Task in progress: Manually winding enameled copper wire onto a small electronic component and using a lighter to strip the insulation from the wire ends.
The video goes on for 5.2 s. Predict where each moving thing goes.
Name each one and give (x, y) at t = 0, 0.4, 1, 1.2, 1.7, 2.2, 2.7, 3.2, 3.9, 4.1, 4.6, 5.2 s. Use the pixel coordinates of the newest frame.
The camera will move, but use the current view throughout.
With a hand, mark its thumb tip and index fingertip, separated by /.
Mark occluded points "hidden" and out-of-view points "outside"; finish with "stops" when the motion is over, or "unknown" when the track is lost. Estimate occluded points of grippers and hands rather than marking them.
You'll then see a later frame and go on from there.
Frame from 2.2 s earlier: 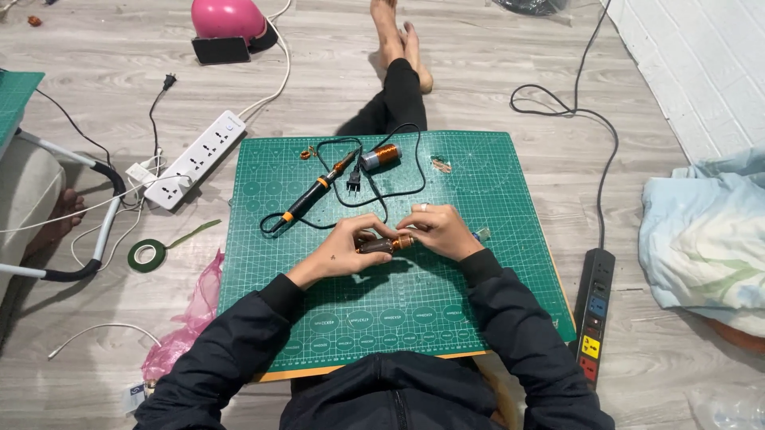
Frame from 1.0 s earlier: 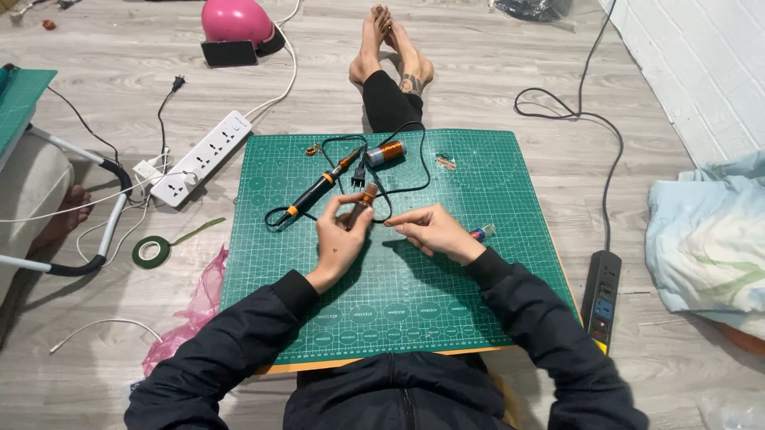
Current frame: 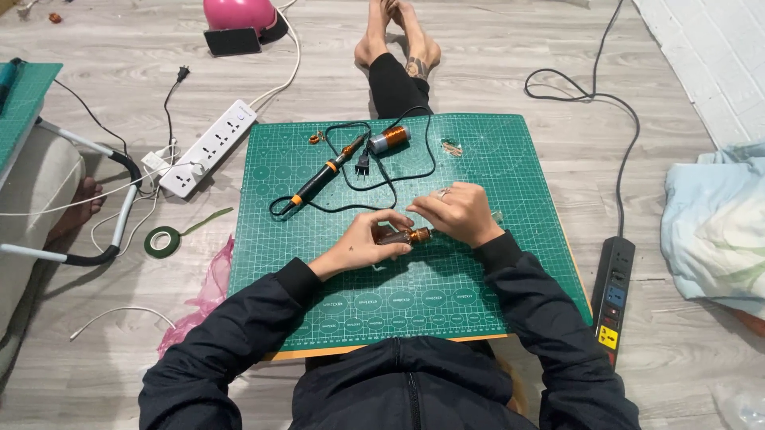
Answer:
brown screwdriver with copper wire coil: (399, 238) (382, 214) (396, 241) (394, 242) (368, 210) (392, 241) (375, 210) (389, 247) (378, 220) (370, 209) (396, 237) (377, 220)
left hand: (408, 250)/(411, 225) (393, 218)/(389, 206) (403, 250)/(402, 204) (402, 251)/(404, 227) (378, 210)/(375, 199) (399, 251)/(396, 206) (383, 214)/(379, 203) (391, 260)/(392, 240) (396, 225)/(391, 214) (375, 208)/(370, 203) (404, 247)/(392, 189) (390, 222)/(388, 208)
right hand: (413, 202)/(418, 203) (414, 203)/(413, 204) (409, 208)/(407, 207) (406, 204)/(405, 208) (404, 213)/(392, 217) (403, 213)/(407, 211) (406, 204)/(396, 208) (410, 211)/(409, 202) (414, 203)/(410, 202) (415, 217)/(403, 222) (406, 207)/(417, 206) (399, 202)/(410, 207)

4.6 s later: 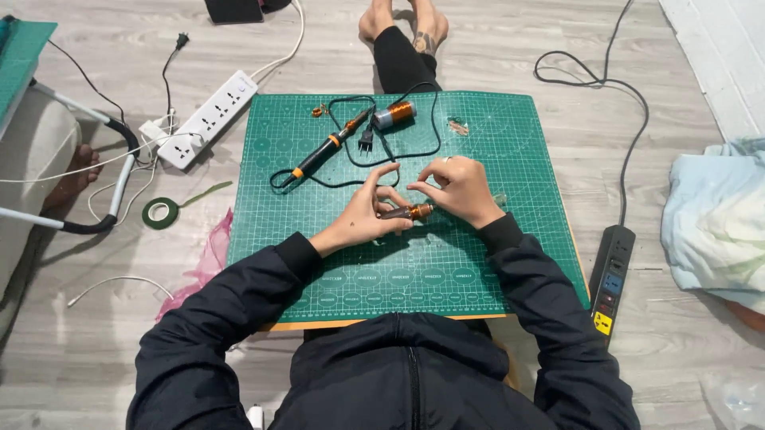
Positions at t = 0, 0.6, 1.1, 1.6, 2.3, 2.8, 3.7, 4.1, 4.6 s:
brown screwdriver with copper wire coil: (400, 214) (382, 196) (365, 174) (335, 149) (347, 158) (384, 191) (391, 194) (381, 189) (375, 192)
left hand: (408, 225)/(398, 165) (395, 199)/(393, 184) (373, 174)/(368, 164) (345, 150)/(337, 139) (347, 159)/(345, 145) (389, 194)/(392, 178) (395, 195)/(396, 182) (391, 188)/(389, 177) (384, 193)/(378, 178)
right hand: (412, 184)/(423, 183) (405, 178)/(416, 183) (423, 175)/(432, 185) (451, 152)/(433, 156) (437, 159)/(425, 163) (482, 132)/(484, 87) (438, 164)/(423, 164) (408, 192)/(400, 190) (399, 195)/(393, 192)

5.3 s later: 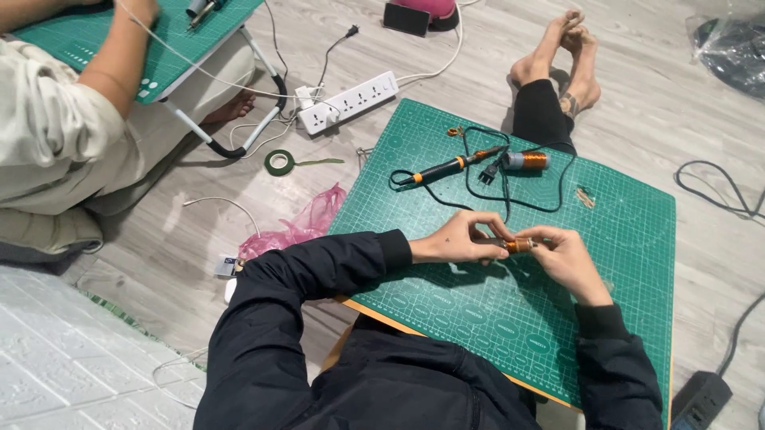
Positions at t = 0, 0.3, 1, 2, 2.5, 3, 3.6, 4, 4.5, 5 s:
brown screwdriver with copper wire coil: (500, 245) (502, 271) (498, 270) (494, 223) (492, 217) (506, 243) (509, 283) (509, 273) (495, 209) (503, 289)
left hand: (504, 252)/(511, 236) (501, 279)/(513, 253) (498, 283)/(506, 264) (505, 224)/(500, 213) (500, 215)/(495, 207) (513, 248)/(524, 235) (516, 295)/(522, 240) (515, 285)/(518, 271) (504, 209)/(500, 197) (511, 295)/(517, 253)
right hand: (534, 252)/(518, 237) (518, 253)/(519, 244) (523, 242)/(540, 246) (534, 249)/(525, 246) (547, 246)/(541, 242) (539, 246)/(531, 247) (537, 237)/(552, 242) (548, 233)/(563, 239) (543, 247)/(530, 238) (522, 257)/(537, 256)

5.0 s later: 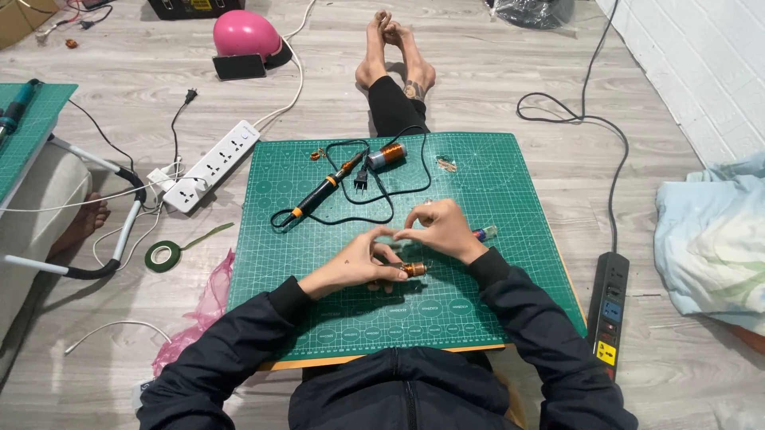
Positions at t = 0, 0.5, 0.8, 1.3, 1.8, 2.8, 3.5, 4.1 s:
brown screwdriver with copper wire coil: (396, 271) (363, 213) (384, 238) (391, 263) (362, 216) (384, 249) (378, 238) (385, 262)
left hand: (402, 274)/(396, 235) (369, 211)/(365, 202) (391, 240)/(389, 219) (396, 268)/(399, 253) (371, 214)/(367, 205) (391, 253)/(391, 240) (382, 236)/(384, 208) (393, 266)/(396, 251)
right hand: (397, 237)/(408, 230) (405, 223)/(392, 222) (413, 225)/(399, 224) (398, 225)/(409, 224) (397, 230)/(390, 233) (399, 228)/(416, 222) (409, 224)/(411, 226) (391, 246)/(406, 238)

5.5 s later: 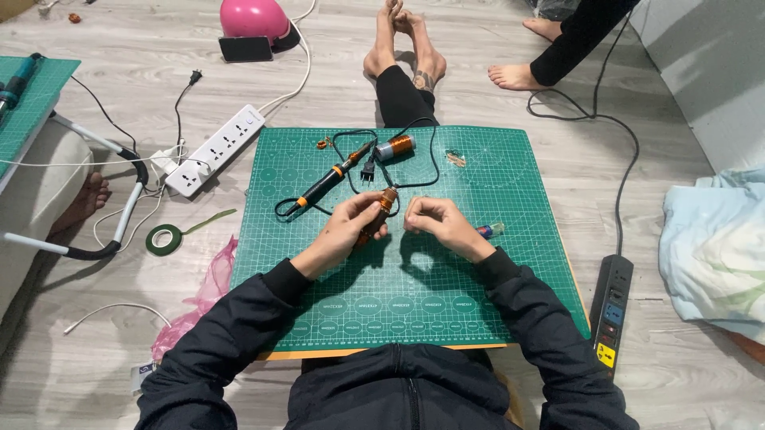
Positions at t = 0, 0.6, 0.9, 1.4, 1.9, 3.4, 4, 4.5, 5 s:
brown screwdriver with copper wire coil: (375, 219) (371, 225) (367, 224) (354, 210) (345, 206) (349, 213) (335, 201) (333, 201) (336, 208)
left hand: (375, 204)/(388, 195) (376, 206)/(388, 199) (371, 205)/(377, 195) (348, 188)/(351, 179) (339, 186)/(340, 176) (352, 192)/(362, 185) (336, 184)/(341, 175) (331, 182)/(335, 174) (333, 186)/(335, 181)
right hand: (408, 220)/(410, 228) (411, 212)/(416, 221) (401, 224)/(410, 219) (389, 255)/(387, 240) (388, 244)/(391, 238) (473, 165)/(468, 161) (482, 168)/(493, 182) (483, 169)/(487, 175) (426, 199)/(423, 201)

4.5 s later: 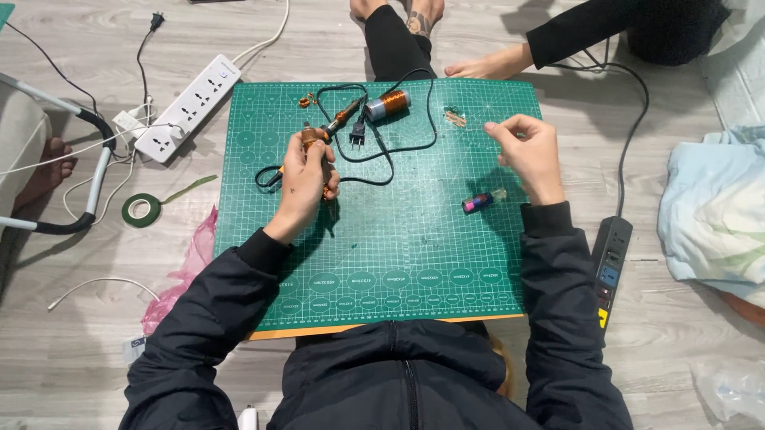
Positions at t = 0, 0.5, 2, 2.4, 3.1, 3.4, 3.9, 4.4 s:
brown screwdriver with copper wire coil: (320, 164) (325, 171) (267, 149) (281, 153) (315, 160) (321, 162) (344, 182) (343, 183)
left hand: (318, 141)/(322, 131) (320, 146)/(322, 140) (237, 130)/(233, 124) (258, 130)/(258, 120) (319, 141)/(316, 136) (325, 146)/(323, 136) (345, 162)/(350, 159) (348, 162)/(352, 158)
right hand: (490, 125)/(495, 132) (428, 162)/(424, 165) (482, 177)/(473, 182) (513, 155)/(505, 152) (558, 133)/(549, 127) (549, 140)/(542, 136) (490, 132)/(492, 172) (571, 113)/(555, 137)

